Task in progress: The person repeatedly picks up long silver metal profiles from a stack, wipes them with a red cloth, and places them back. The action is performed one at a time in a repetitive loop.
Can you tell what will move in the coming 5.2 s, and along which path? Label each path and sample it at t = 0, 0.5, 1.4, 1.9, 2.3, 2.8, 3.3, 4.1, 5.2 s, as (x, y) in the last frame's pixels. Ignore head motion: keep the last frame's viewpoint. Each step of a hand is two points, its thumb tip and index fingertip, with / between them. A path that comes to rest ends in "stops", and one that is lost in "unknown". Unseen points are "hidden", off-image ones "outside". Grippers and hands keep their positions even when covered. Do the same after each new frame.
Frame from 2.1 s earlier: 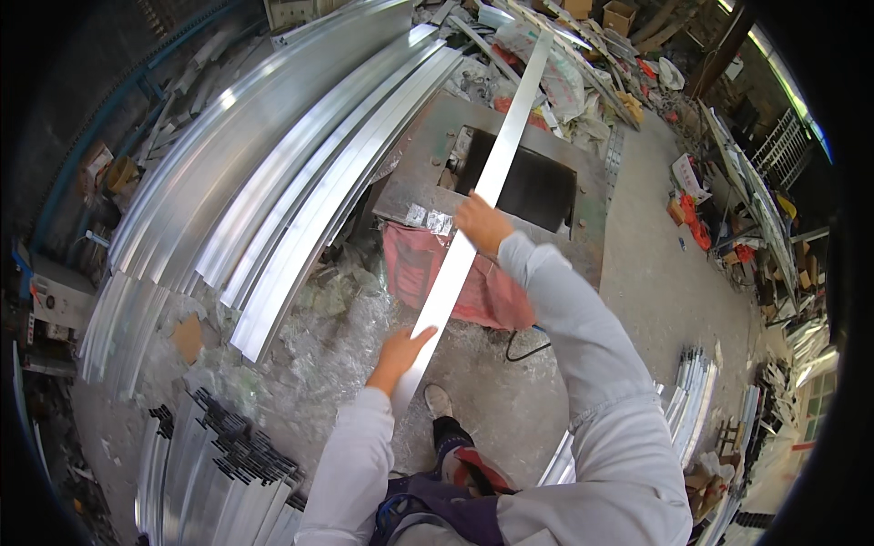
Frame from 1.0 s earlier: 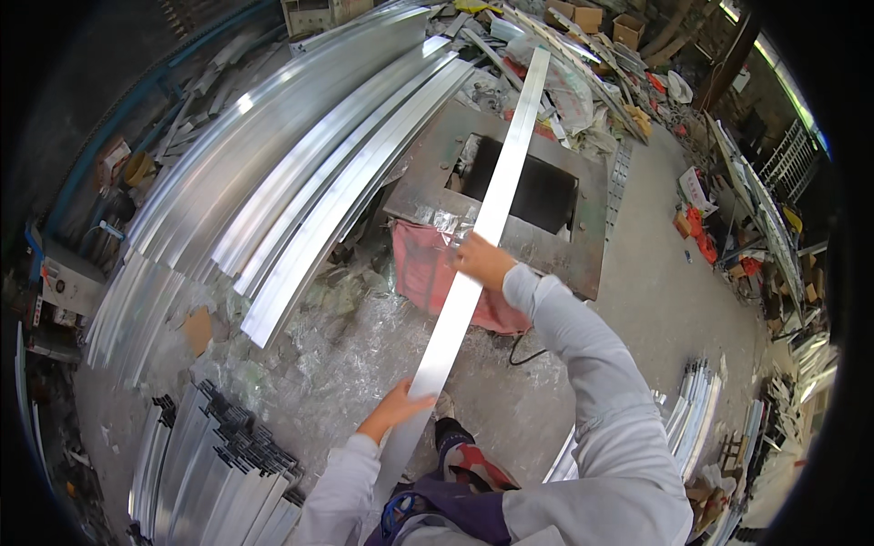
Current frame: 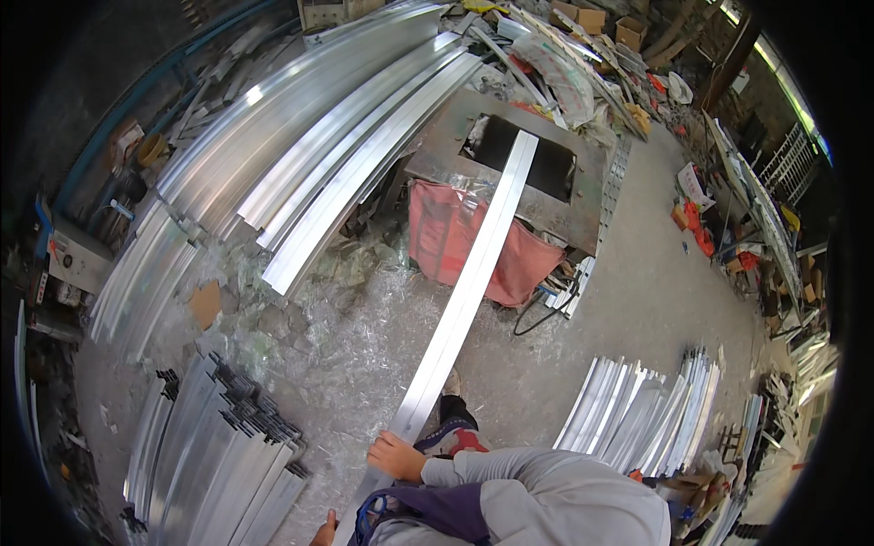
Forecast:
long silver metal profile: (456, 321) (492, 229) (434, 323) (464, 265) (483, 226) (492, 211) (467, 264) (492, 228) (457, 302)
left hand: (334, 505)/(338, 512) (449, 322)/(429, 328) (331, 513)/(330, 508) (418, 370)/(415, 372) (445, 299)/(426, 300) (467, 295)/(458, 286) (412, 404)/(403, 384) (458, 344)/(447, 330) (377, 479)/(365, 461)
right hand: (382, 459)/(378, 454) (488, 218)/(482, 218) (374, 450)/(363, 446) (469, 310)/(471, 296) (478, 272)/(464, 273) (480, 255)/(481, 261) (430, 285)/(427, 258) (479, 225)/(475, 202) (399, 386)/(395, 366)

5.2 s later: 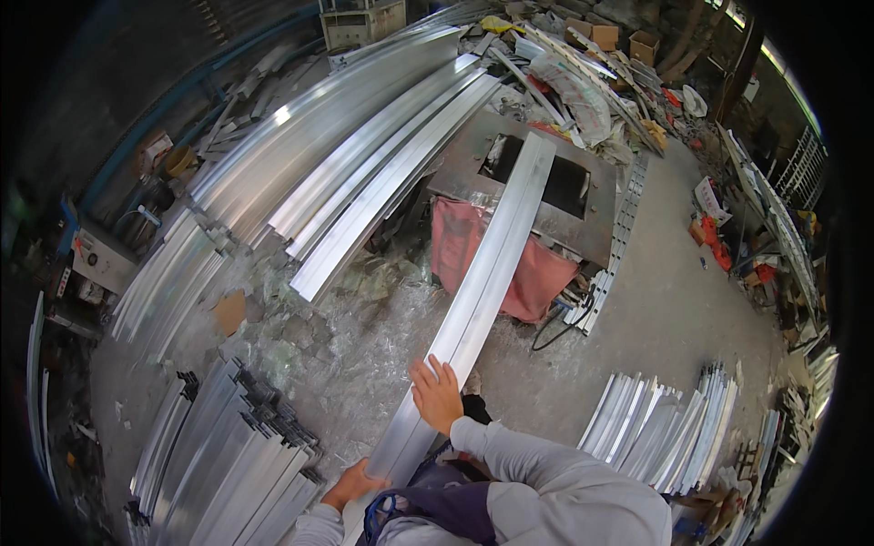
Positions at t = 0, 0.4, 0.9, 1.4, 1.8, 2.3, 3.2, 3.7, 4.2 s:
long silver metal profile: (472, 311) (457, 336) (415, 236) (387, 203) (391, 184) (411, 166) (379, 184) (386, 186) (373, 169)
long silver metal profile: (373, 154) (373, 154) (373, 154) (373, 154) (373, 154) (373, 154) (373, 154) (373, 154) (370, 173)
left hand: (389, 481)/(379, 464) (350, 508)/(344, 486) (332, 438)/(322, 419) (273, 425)/(263, 411) (268, 363)/(265, 346) (331, 285)/(316, 252) (272, 331)/(279, 345) (290, 303)/(305, 320) (303, 270)/(305, 289)
right hand: (415, 390)/(412, 370) (442, 399)/(447, 383) (388, 298)/(389, 291) (369, 235)/(375, 232) (389, 188)/(395, 190) (426, 158)/(431, 162) (381, 217)/(364, 195) (379, 240)/(345, 225) (366, 211)/(354, 196)

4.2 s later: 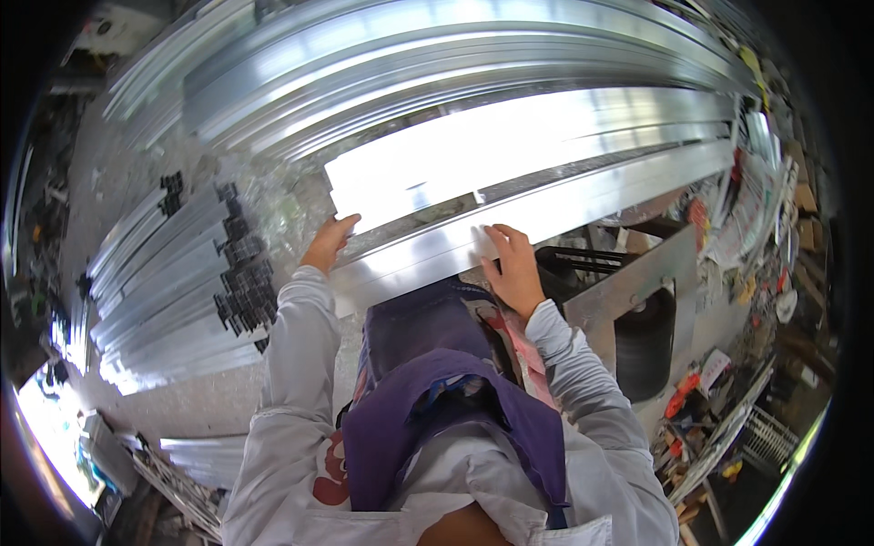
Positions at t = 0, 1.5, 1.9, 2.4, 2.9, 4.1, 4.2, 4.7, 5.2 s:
long silver metal profile: (546, 213) (533, 201) stops
long silver metal profile: (535, 161) (555, 188) (575, 258) (565, 342) (577, 381) (539, 404) (556, 376) (568, 348) (472, 457)
left hand: (358, 216)/(349, 219) (298, 299)/(285, 267) (326, 353)/(344, 296) (361, 377)/(367, 352) (394, 443)/(404, 427) (393, 458)/(389, 431) (434, 444)/(431, 415) (471, 421)/(472, 395) (297, 460)/(293, 442)
right hand: (487, 259)/(491, 227) (603, 175)/(577, 173) (546, 290)/(534, 258) (552, 375)/(553, 351) (557, 402)/(553, 379) (489, 428)/(496, 420) (533, 404)/(537, 398) (573, 375)/(576, 372) (347, 459)/(350, 456)

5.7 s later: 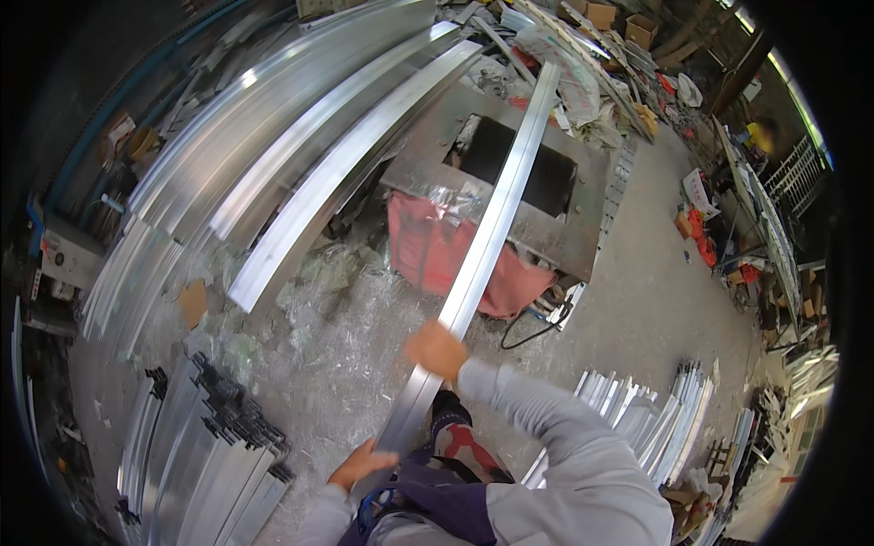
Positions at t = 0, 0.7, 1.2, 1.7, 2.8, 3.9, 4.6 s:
long silver metal profile: (468, 289) (458, 239) (415, 356) (440, 301) (433, 330) (470, 239) (425, 361)
left hand: (395, 456)/(388, 441) (416, 364)/(405, 349) outside/(299, 540) (378, 444)/(373, 426) (343, 505)/(339, 492) (438, 334)/(416, 333) outside
right hand: (415, 354)/(419, 353) (430, 252)/(436, 253) (307, 520)/(307, 515) (383, 361)/(389, 359) (340, 457)/(345, 453) (470, 226)/(461, 222) (342, 510)/(335, 503)

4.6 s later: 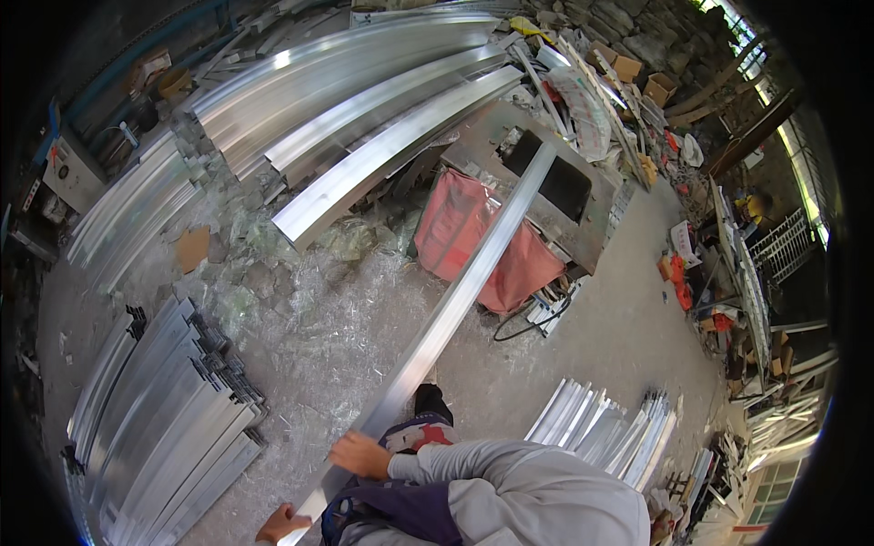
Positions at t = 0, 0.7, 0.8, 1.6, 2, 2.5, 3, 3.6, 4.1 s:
long silver metal profile: (445, 322) (521, 219) (522, 215) (463, 294) (444, 325) (511, 230) (509, 241) (445, 326) (491, 234)
left hand: (308, 522)/(292, 518) (491, 284)/(465, 292) (500, 269)/(475, 280) (344, 464)/(330, 462) (300, 520)/(284, 513) (454, 341)/(435, 334) (446, 346)/(427, 341) (281, 495)/(287, 513) (429, 340)/(409, 339)
right hand: (344, 464)/(338, 457) (520, 214)/(516, 206) (526, 201)/(523, 193) (386, 395)/(381, 389) (348, 470)/(329, 457) (501, 229)/(495, 224) (502, 245)/(496, 239) (342, 459)/(340, 453) (486, 241)/(482, 239)

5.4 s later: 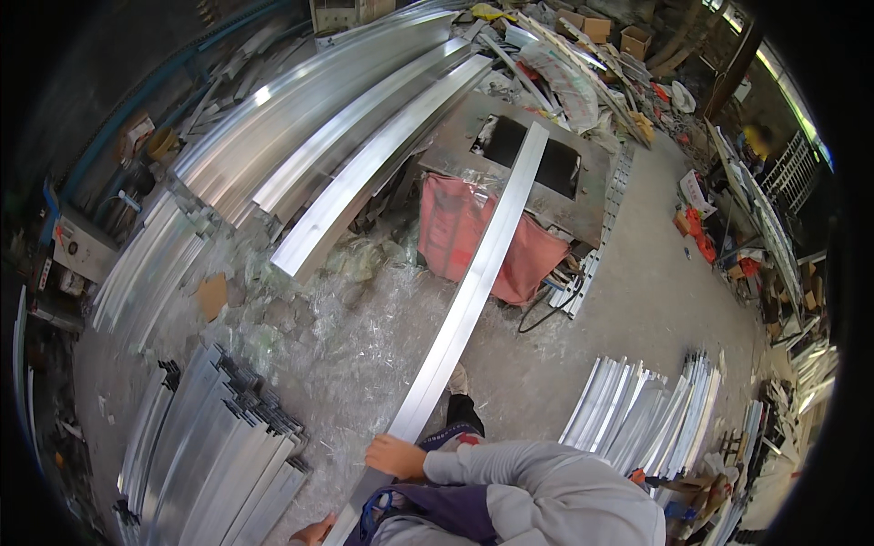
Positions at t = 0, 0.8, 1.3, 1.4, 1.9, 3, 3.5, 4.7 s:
long silver metal profile: (459, 319) (510, 197) (471, 290) (461, 313) (480, 242) (465, 291) (464, 301) (465, 279)
left hand: (333, 505)/(343, 520) (485, 251)/(468, 259) (368, 487)/(362, 488) (354, 512)/(350, 511) (418, 369)/(400, 375) (372, 467)/(362, 469) (357, 446)/(374, 460) (393, 451)/(384, 434)
right hand: (380, 465)/(374, 458) (508, 181)/(500, 172) (411, 405)/(408, 402) (391, 438)/(388, 436) (464, 274)/(449, 261) (413, 350)/(434, 344) (437, 370)/(422, 368) (431, 366)/(430, 362)

